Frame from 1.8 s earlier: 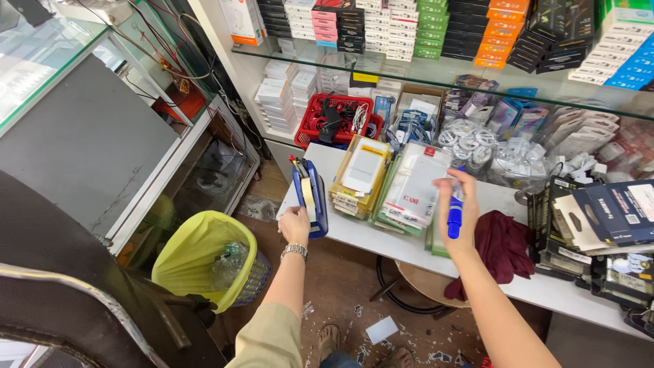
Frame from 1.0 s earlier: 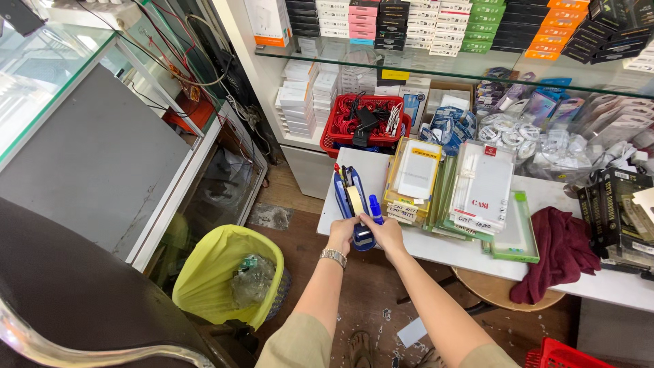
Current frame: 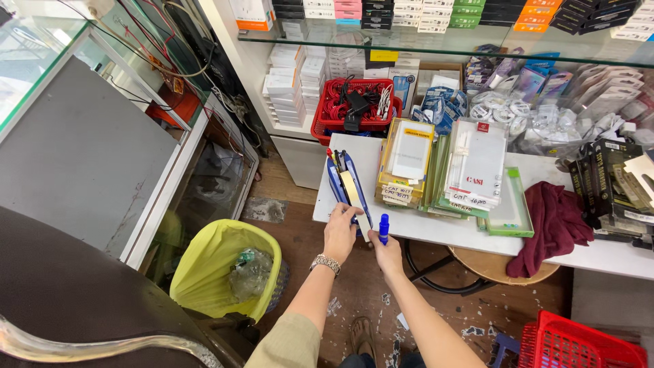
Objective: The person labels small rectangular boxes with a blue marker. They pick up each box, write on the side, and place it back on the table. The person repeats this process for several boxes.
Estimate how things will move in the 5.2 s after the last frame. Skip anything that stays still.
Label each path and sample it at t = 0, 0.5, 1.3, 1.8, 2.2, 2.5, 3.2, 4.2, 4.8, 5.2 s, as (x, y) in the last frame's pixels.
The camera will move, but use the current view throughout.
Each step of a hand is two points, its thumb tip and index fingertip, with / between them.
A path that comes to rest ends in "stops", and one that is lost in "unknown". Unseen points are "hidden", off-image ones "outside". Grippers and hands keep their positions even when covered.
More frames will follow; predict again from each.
blue marker: (384, 229) (376, 244) (523, 238) (581, 232) (578, 222) (632, 203) (644, 196) (650, 208) outside outside
green-edged clear phone case box: (509, 202) (509, 202) (509, 202) (510, 197) (503, 197) (533, 192) (564, 177) (562, 183) (574, 178) (585, 173)
strip of masking tape: (363, 225) (363, 239) (496, 240) (557, 233) (550, 227) (590, 207) (607, 204) (609, 213) (613, 203) (624, 204)
left hand: (352, 227)/(361, 213) (354, 228)/(361, 217) (496, 231)/(492, 230) (510, 224)/(492, 215) (503, 217)/(494, 224) (530, 200)/(528, 204) (562, 187)/(565, 193) (560, 191)/(565, 198) (569, 192)/(574, 196) (589, 193)/(588, 195)
right hand: (370, 231)/(369, 243) (361, 243)/(363, 249) (505, 242)/(505, 243) (574, 238)/(580, 240) (569, 227)/(564, 226) (615, 208)/(602, 203) (631, 206)/(634, 197) (630, 220)/(635, 208) (623, 211)/outside (633, 207)/outside

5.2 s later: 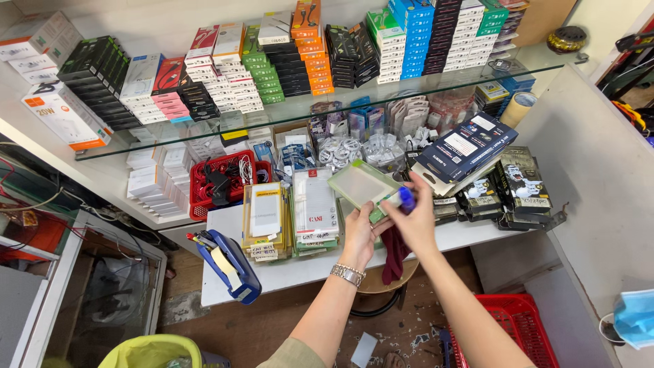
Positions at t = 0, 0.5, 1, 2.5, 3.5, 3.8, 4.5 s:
blue marker: (407, 199) (422, 193) (432, 214) (427, 207) (436, 203) (433, 204) (451, 205)
strip of masking tape: (388, 202) (389, 206) (380, 207) (381, 208) (380, 208) stops
left hand: (369, 201)/(376, 201) (370, 200)/(375, 198) (360, 201)/(369, 200) (361, 201)/(370, 201) (359, 201)/(368, 200) stops
right hand: (387, 204)/(412, 175) (399, 193)/(414, 172) (403, 206)/(402, 198) (393, 205)/(396, 205) (399, 199)/(400, 198) (398, 201)/(399, 199) (426, 188)/(425, 178)

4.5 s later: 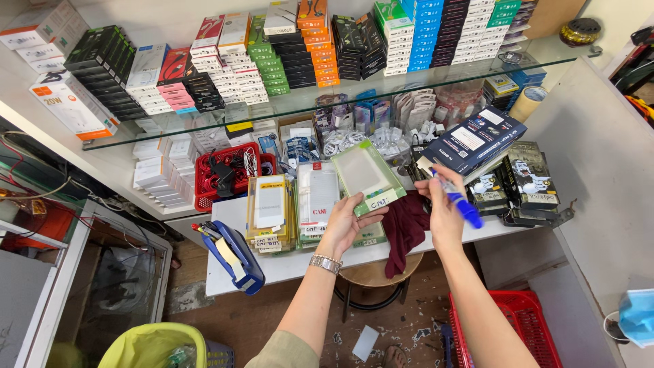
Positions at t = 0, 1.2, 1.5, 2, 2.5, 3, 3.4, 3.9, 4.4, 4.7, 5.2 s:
blue marker: (457, 199) (432, 201) (433, 201) (435, 201) (434, 200) (439, 197) (437, 196) (448, 202) (419, 190) (407, 199) (399, 217)
green-edged clear phone case box: (367, 178) (361, 177) (362, 177) (362, 176) (362, 176) (362, 175) (362, 175) (365, 177) (378, 180) (385, 177) (382, 193)
strip of masking tape: (380, 200) (379, 202) (378, 203) (380, 203) (379, 203) (380, 202) (379, 201) (380, 204) (389, 211) (396, 216) (379, 225)
left hand: (359, 193)/(370, 193) (358, 193)/(367, 192) (357, 193)/(367, 192) (358, 193)/(367, 192) (357, 192)/(366, 192) (356, 192)/(365, 192) (356, 192)/(365, 193) (358, 194)/(366, 194) (352, 206)/(372, 219) (352, 234)/(355, 240) (345, 238)/(346, 239)
right hand: (432, 182)/(432, 172) (398, 199)/(402, 198) (398, 199)/(402, 198) (398, 199)/(403, 198) (399, 198)/(403, 197) (401, 195)/(404, 193) (402, 195)/(404, 193) (424, 182)/(423, 172) (398, 187)/(403, 177) (399, 191)/(398, 181) (400, 216)/(394, 199)

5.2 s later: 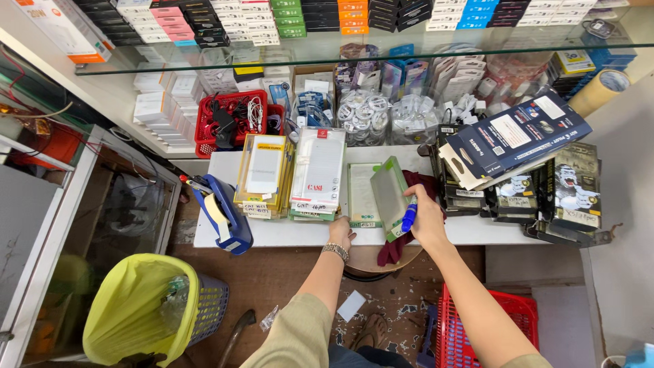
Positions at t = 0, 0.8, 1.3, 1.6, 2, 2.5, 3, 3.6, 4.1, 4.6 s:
blue marker: (410, 215) (366, 184) (374, 175) (371, 178) (383, 170) (412, 202) (352, 195) (381, 183) (411, 199) (300, 199)
green-edged clear phone case box: (391, 197) (342, 222) (342, 222) (342, 222) (342, 222) (342, 222) hidden hidden hidden hidden
white phone case box with red CASE lettering: (318, 170) (321, 169) (326, 168) (326, 167) (341, 159) (372, 179) (370, 231) stops
green-edged clear phone case box: hidden hidden hidden hidden (303, 189) (303, 189) (314, 181) (333, 165) (376, 187) (369, 194)
strip of masking tape: (386, 218) (361, 221) (361, 221) (361, 221) (361, 221) (361, 221) hidden hidden hidden hidden
left hand: (349, 215)/(350, 216) (288, 178)/(288, 182) (290, 182)/(289, 178) (295, 176)/(298, 182) (311, 170)/(317, 165) (297, 190)/(296, 185) (300, 189)/(300, 183) (312, 178)/(312, 171) (289, 187)/(291, 184) (236, 195)/(244, 190)
right hand: (411, 213)/(409, 193) (349, 181)/(355, 173) (357, 179)/(367, 166) (352, 181)/(364, 168) (363, 175)/(373, 165) (388, 198)/(401, 189) (339, 196)/(348, 184) (360, 184)/(371, 172) (394, 198)/(405, 186) (286, 192)/(290, 182)

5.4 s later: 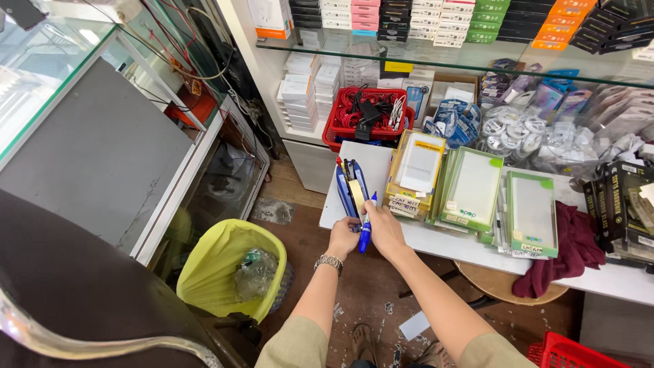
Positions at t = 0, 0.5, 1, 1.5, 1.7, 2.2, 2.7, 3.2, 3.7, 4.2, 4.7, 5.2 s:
blue marker: (367, 225) (370, 226) (378, 248) (374, 244) (372, 242) (375, 236) (430, 250) (504, 237) (518, 219) (544, 216) (565, 209) (560, 205)
green phone case box with white insert: (472, 188) (472, 188) (472, 188) (472, 188) (472, 188) (472, 188) (472, 188) (472, 188) (473, 190) (483, 184) (509, 175) (507, 174)
strip of masking tape: hidden hidden (367, 233) (367, 233) (367, 233) (363, 238) (418, 235) (481, 228) (505, 216) (515, 209) (533, 206) (512, 200)
left hand: (363, 233)/(357, 221) (363, 232)/(354, 223) (363, 235)/(354, 224) (361, 235)/(360, 224) (362, 236)/(359, 226) (360, 237)/(358, 227) (421, 236)/(415, 223) (472, 223)/(469, 219) (453, 205)/(442, 206) (479, 191)/(470, 195) (493, 180)/(489, 179) (489, 178)/(486, 178)
right hand: (372, 224)/(367, 212) (373, 230)/(373, 213) (373, 240)/(381, 233) (372, 234)/(384, 233) (371, 234)/(384, 232) (367, 241)/(378, 237) (421, 240)/(434, 233) (488, 231)/(505, 220) (501, 213)/(515, 204) (523, 211)/(535, 198) (539, 202)/(554, 183) (536, 202)/(554, 181)

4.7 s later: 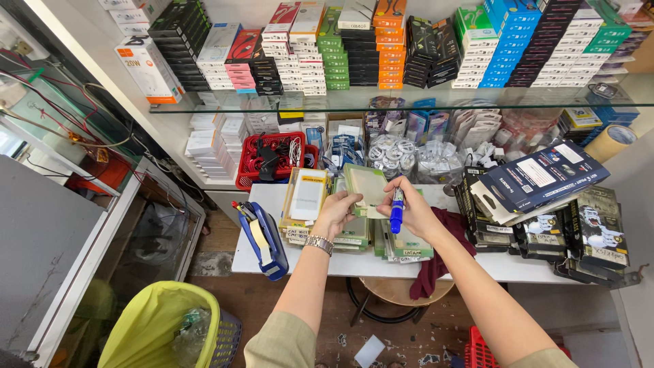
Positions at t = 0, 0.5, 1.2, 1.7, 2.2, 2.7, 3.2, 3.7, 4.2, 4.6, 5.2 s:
blue marker: (396, 211) (389, 209) (385, 210) (401, 205) (400, 197) (396, 207) (404, 210) (434, 222) (429, 215) stops
right hand: (378, 208)/(386, 192) (373, 209)/(382, 190) (371, 212)/(381, 188) (379, 203)/(390, 180) (385, 189)/(403, 170) (377, 203)/(406, 175) (387, 206)/(409, 181) (402, 209)/(402, 197) (389, 211)/(394, 209) stops

